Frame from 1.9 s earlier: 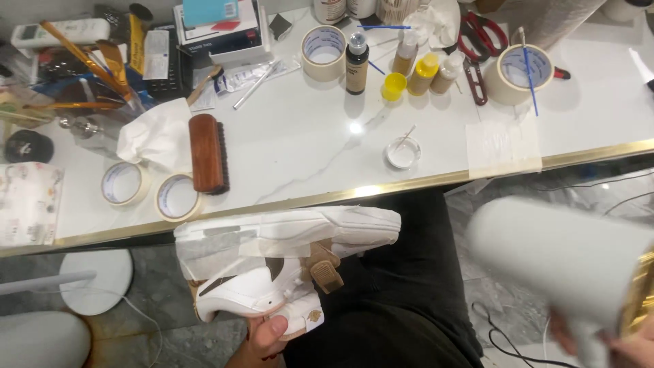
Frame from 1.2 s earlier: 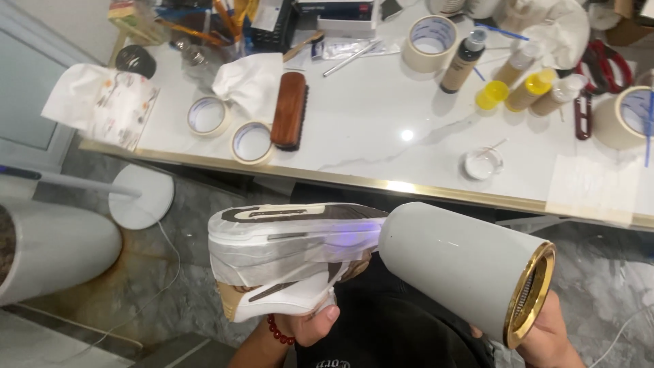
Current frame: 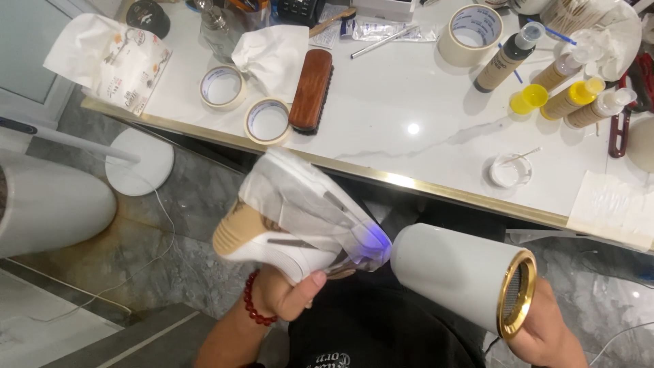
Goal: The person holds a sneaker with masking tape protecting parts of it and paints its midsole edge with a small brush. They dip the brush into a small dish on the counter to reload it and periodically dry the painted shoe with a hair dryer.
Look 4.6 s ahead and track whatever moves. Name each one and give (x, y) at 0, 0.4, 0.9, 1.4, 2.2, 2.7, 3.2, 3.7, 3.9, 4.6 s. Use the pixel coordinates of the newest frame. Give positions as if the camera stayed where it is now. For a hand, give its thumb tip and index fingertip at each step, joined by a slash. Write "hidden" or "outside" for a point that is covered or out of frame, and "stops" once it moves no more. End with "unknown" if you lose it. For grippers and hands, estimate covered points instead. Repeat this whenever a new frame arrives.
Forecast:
white and tan sneaker with masking tape: (301, 220) (335, 203) (357, 211) (358, 210) (361, 205) (359, 194) (349, 180) (349, 175) (350, 172) (339, 181)
white hair dryer with gold rim: (462, 276) (492, 286) (509, 318) (501, 309) (511, 305) (506, 312) (501, 312) (460, 324) (481, 305) (472, 293)
left hand: (320, 275)/(334, 256) (319, 251)/(349, 213) (331, 225)/(347, 230) (341, 218)/(337, 226) (351, 213)/(339, 216) (351, 193)/(357, 191) (364, 171)/(351, 174) (365, 160)/(355, 164) (364, 155)/(360, 154) (361, 156)/(333, 189)
right hand: (503, 308)/(497, 310) (492, 319)/(488, 278) (482, 309)/(488, 295) (493, 310)/(484, 278) (499, 299)/(506, 293) (488, 306)/(481, 295) (483, 308)/(486, 298) (476, 310)/(470, 280) (466, 296)/(475, 297) (478, 309)/(484, 274)

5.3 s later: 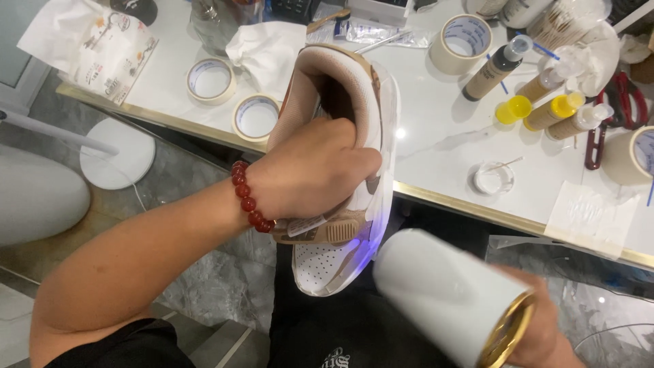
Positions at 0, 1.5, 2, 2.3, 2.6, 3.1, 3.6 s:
white and tan sneaker with masking tape: (342, 182) (351, 181) (361, 181) (361, 183) (362, 182) (364, 180) (360, 193)
white hair dryer with gold rim: (452, 296) (442, 294) (436, 308) (429, 310) (437, 303) (463, 288) (449, 321)
left hand: (369, 161)/(343, 195) (349, 183)/(349, 201) (352, 190)/(343, 201) (350, 195)/(331, 206) (350, 198)/(332, 208) (360, 181)/(342, 199) (318, 227)/(344, 220)
right hand: (460, 307)/(468, 264) (441, 293)/(449, 261) (446, 299)/(457, 260) (440, 301)/(451, 261) (449, 314)/(454, 260) (461, 303)/(459, 267) (452, 312)/(458, 282)

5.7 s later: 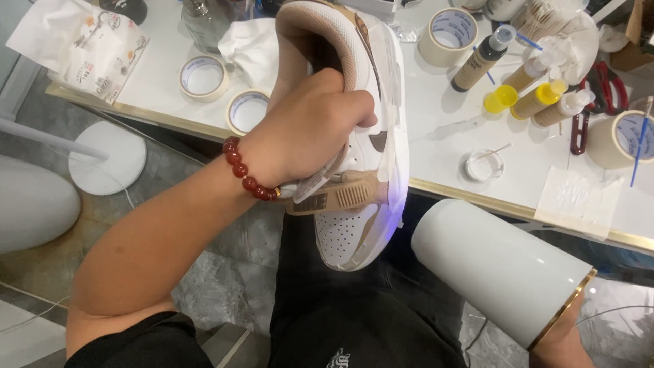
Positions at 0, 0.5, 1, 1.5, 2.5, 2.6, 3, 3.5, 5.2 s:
white and tan sneaker with masking tape: (353, 148) (360, 124) (361, 144) (364, 146) (363, 150) (366, 148) (362, 147) (374, 184) (366, 135)
white hair dryer with gold rim: hidden (464, 299) (480, 271) (470, 269) (479, 251) (464, 272) (474, 233) (490, 245) hidden
left hand: (363, 123)/(361, 118) (377, 71)/(357, 114) (383, 115)/(378, 118) (383, 123)/(376, 126) (383, 127)/(377, 129) (384, 127)/(377, 127) (378, 124)/(375, 121) (365, 164)/(377, 166) (399, 96)/(395, 99)

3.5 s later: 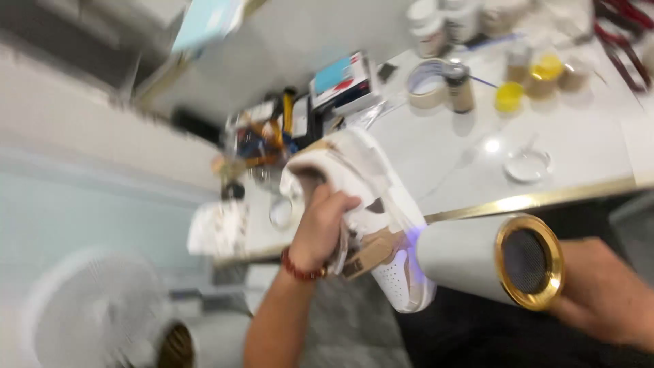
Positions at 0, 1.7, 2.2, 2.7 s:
white and tan sneaker with masking tape: (363, 215) (350, 172) (352, 146) (361, 146)
white hair dryer with gold rim: (488, 260) hidden hidden (466, 311)
left hand: (351, 198)/(364, 198) (371, 137)/(370, 139) (374, 109)/(370, 118) (381, 99)/(376, 103)

